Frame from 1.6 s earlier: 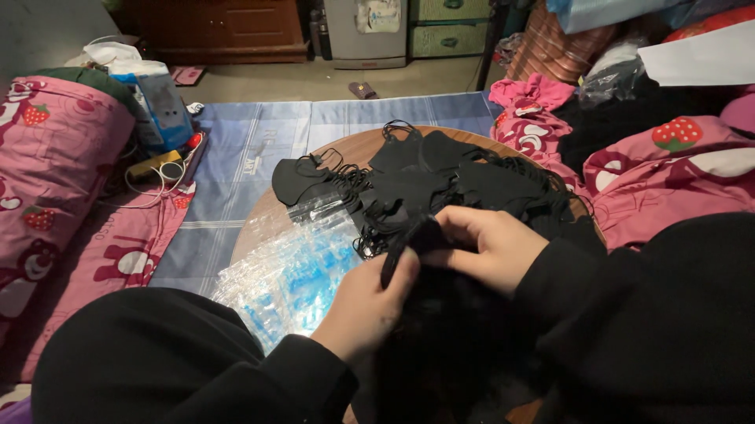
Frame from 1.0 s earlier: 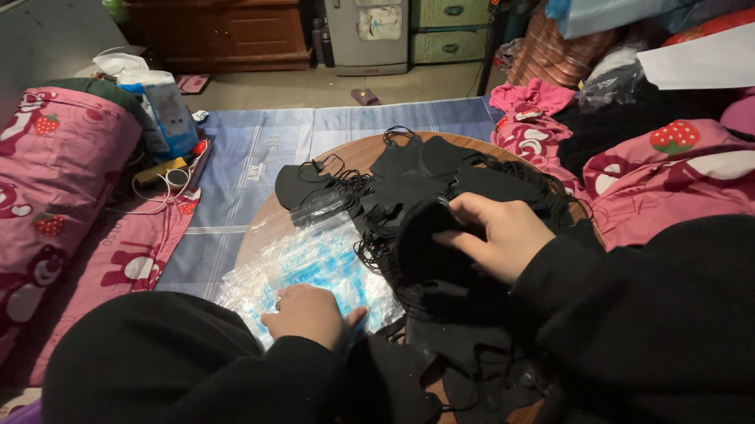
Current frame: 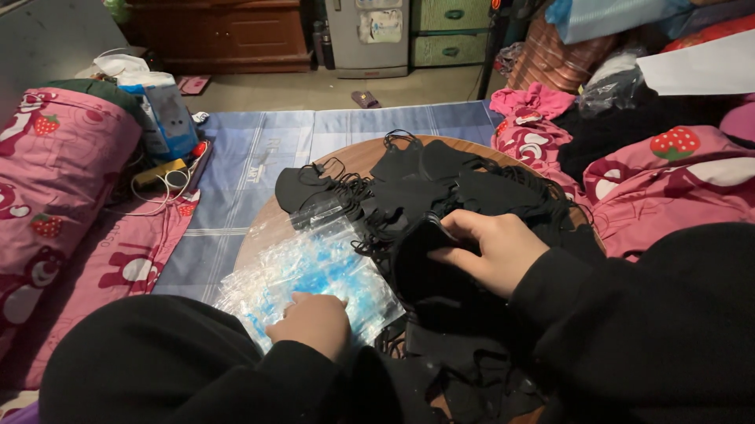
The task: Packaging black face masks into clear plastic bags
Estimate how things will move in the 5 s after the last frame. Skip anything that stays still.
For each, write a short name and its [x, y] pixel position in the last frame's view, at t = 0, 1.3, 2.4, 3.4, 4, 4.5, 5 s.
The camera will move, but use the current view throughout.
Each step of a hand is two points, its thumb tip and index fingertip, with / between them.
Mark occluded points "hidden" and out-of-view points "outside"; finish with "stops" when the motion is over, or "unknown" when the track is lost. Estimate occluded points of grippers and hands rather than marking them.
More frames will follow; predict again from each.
stack of black face masks: [431, 266] [440, 238] [440, 271] [444, 290] [431, 262] [400, 244] [448, 251]
clear plastic bag: [324, 283] [382, 255] [348, 190] [386, 215] [385, 225] [423, 242] [470, 251]
left hand: [341, 301]/[316, 305] [344, 255]/[353, 265] [346, 236]/[358, 205] [404, 268]/[416, 228] [441, 301]/[463, 264] [472, 319]/[494, 275] [407, 263]/[407, 238]
right hand: [442, 257]/[442, 239] [459, 216]/[438, 216] [463, 261]/[442, 247] [446, 268]/[427, 263] [446, 234]/[434, 236] [444, 258]/[430, 236] [451, 254]/[447, 235]

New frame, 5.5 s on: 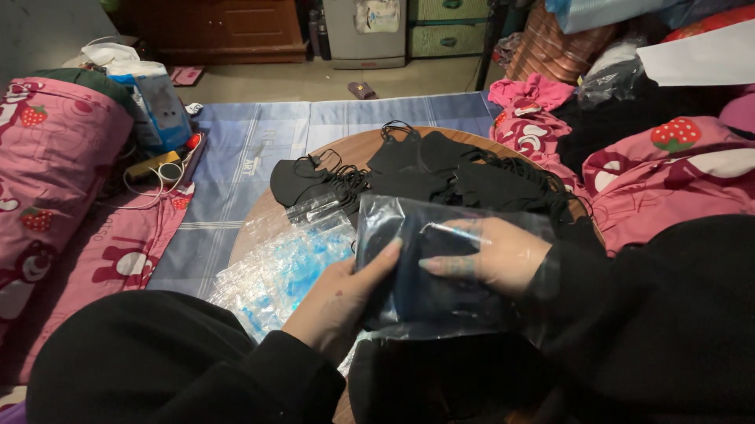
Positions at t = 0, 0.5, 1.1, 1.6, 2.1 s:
stack of black face masks: [419, 273] [348, 223] [429, 232] [432, 272] [446, 290]
clear plastic bag: [448, 269] [356, 211] [435, 214] [429, 251] [449, 270]
left hand: [396, 248]/[409, 274] [308, 225]/[335, 222] [363, 222]/[385, 230] [412, 271]/[405, 302] [416, 278]/[405, 309]
right hand: [433, 270]/[428, 254] [465, 190]/[448, 210] [468, 186]/[457, 193] [451, 213]/[440, 217] [509, 173]/[496, 187]

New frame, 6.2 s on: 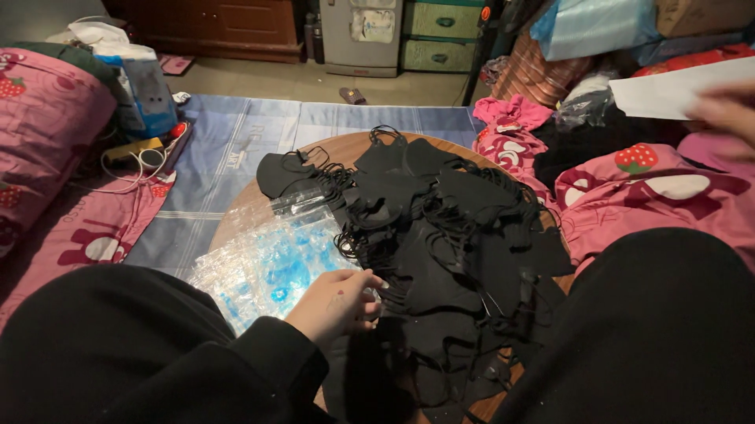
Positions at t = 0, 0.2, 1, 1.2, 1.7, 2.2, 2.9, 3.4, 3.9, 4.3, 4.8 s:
black face mask: hidden hidden [505, 260] [503, 256] [462, 262] [426, 259] [390, 269] [388, 263] [384, 260] [389, 259] [366, 241]
black face mask: hidden hidden hidden hidden hidden hidden hidden [504, 267] [492, 264] [451, 275] [428, 237]
left hand: [369, 276]/[383, 288] [371, 276]/[384, 287] [380, 280]/[394, 294] [378, 284]/[393, 297] [396, 273]/[376, 253] [399, 277]/[396, 310] [385, 261]/[383, 303] [383, 258]/[387, 296] [377, 258]/[378, 295] [389, 261]/[388, 284] [373, 246]/[391, 274]
right hand: [706, 111]/[698, 97] [579, 113]/[577, 95] [490, 283]/[523, 265] [498, 282]/[526, 240] [469, 258]/[472, 243] [463, 240]/[469, 228] [501, 297]/[513, 286] [499, 295]/[523, 279] [503, 270]/[501, 249] [457, 281]/[444, 267] [470, 224]/[472, 210]

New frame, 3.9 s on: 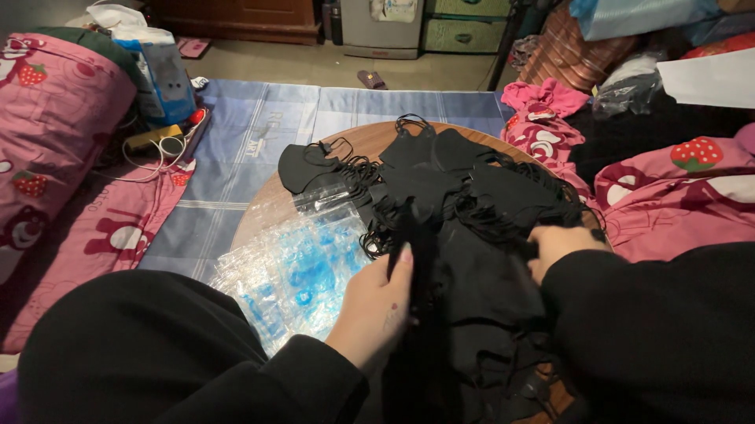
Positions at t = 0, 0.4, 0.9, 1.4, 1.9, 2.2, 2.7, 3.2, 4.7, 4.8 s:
black face mask: [415, 257] [422, 255] [397, 236] [423, 257] [437, 274] [433, 283] [395, 244] [403, 247] [410, 253] [410, 252]
black face mask: [525, 259] [485, 272] [461, 231] [452, 266] hidden hidden hidden hidden hidden hidden
left hand: [408, 254]/[409, 293] [423, 259]/[420, 281] [404, 242]/[423, 271] [437, 255]/[452, 294] [437, 277]/[439, 304] [440, 277]/[443, 306] [374, 226]/[406, 254] [389, 233]/[413, 269] [399, 237]/[420, 272] [400, 236]/[420, 271]
right hand: [538, 266]/[535, 243] [493, 279]/[478, 264] [508, 218]/[509, 203] [459, 242]/[453, 225] [443, 264]/[427, 207] [441, 270]/[416, 237] [480, 239]/[482, 224] [509, 243]/[540, 225] [495, 237]/[501, 209] [496, 230]/[505, 210]

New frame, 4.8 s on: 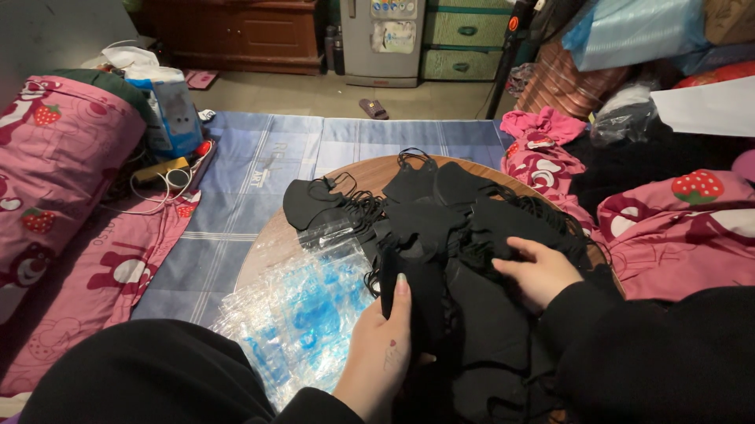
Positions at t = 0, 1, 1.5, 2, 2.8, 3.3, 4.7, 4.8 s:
black face mask: [413, 294] [418, 295] [390, 286] [397, 282] [428, 293] [440, 306] [407, 296] [406, 296]
black face mask: [513, 233] [495, 250] [457, 248] [448, 282] hidden hidden hidden hidden
left hand: [403, 279]/[424, 314] [406, 281]/[432, 312] [388, 272]/[431, 301] [416, 265]/[460, 305] [435, 292]/[450, 314] [440, 304]/[447, 343] [389, 272]/[420, 301] [389, 274]/[419, 305]
right hand: [500, 265]/[508, 244] [520, 243]/[525, 244] [503, 231]/[490, 216] [473, 272]/[456, 240] [454, 283]/[439, 234] [447, 303]/[434, 240] [518, 248]/[516, 234] [513, 248]/[511, 235]

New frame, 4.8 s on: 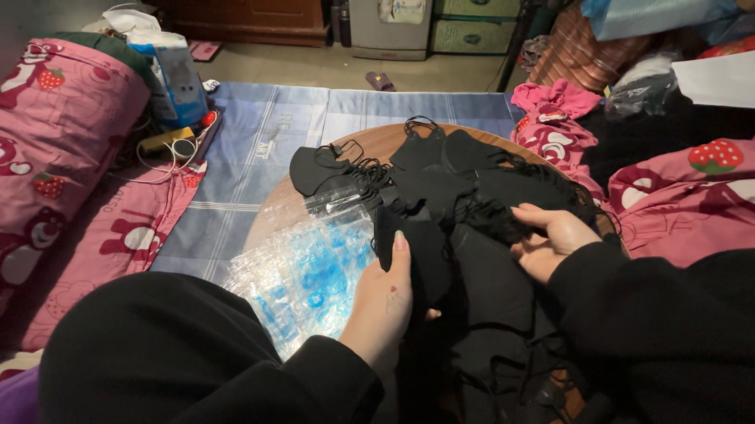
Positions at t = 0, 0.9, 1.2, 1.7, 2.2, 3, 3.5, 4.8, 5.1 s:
black face mask: [413, 257] [394, 249] [396, 249] [402, 249] [406, 252] [404, 252] [419, 255] [417, 244] [415, 245]
black face mask: [513, 203] [515, 306] [494, 282] [481, 270] [482, 280] [484, 282] [530, 245] [478, 261] [467, 265]
left hand: [397, 234]/[425, 267] [370, 226]/[410, 247] [375, 227]/[417, 255] [381, 228]/[420, 253] [386, 231]/[421, 262] [385, 232]/[422, 260] [400, 231]/[433, 262] [439, 228]/[488, 269] [440, 232]/[487, 274]
right hand: [520, 217]/[518, 205] [518, 261]/[562, 291] [501, 256]/[539, 272] [475, 288]/[493, 236] [477, 286]/[483, 245] [502, 268]/[502, 240] [560, 193]/[559, 196] [475, 228]/[483, 213] [458, 236]/[470, 219]

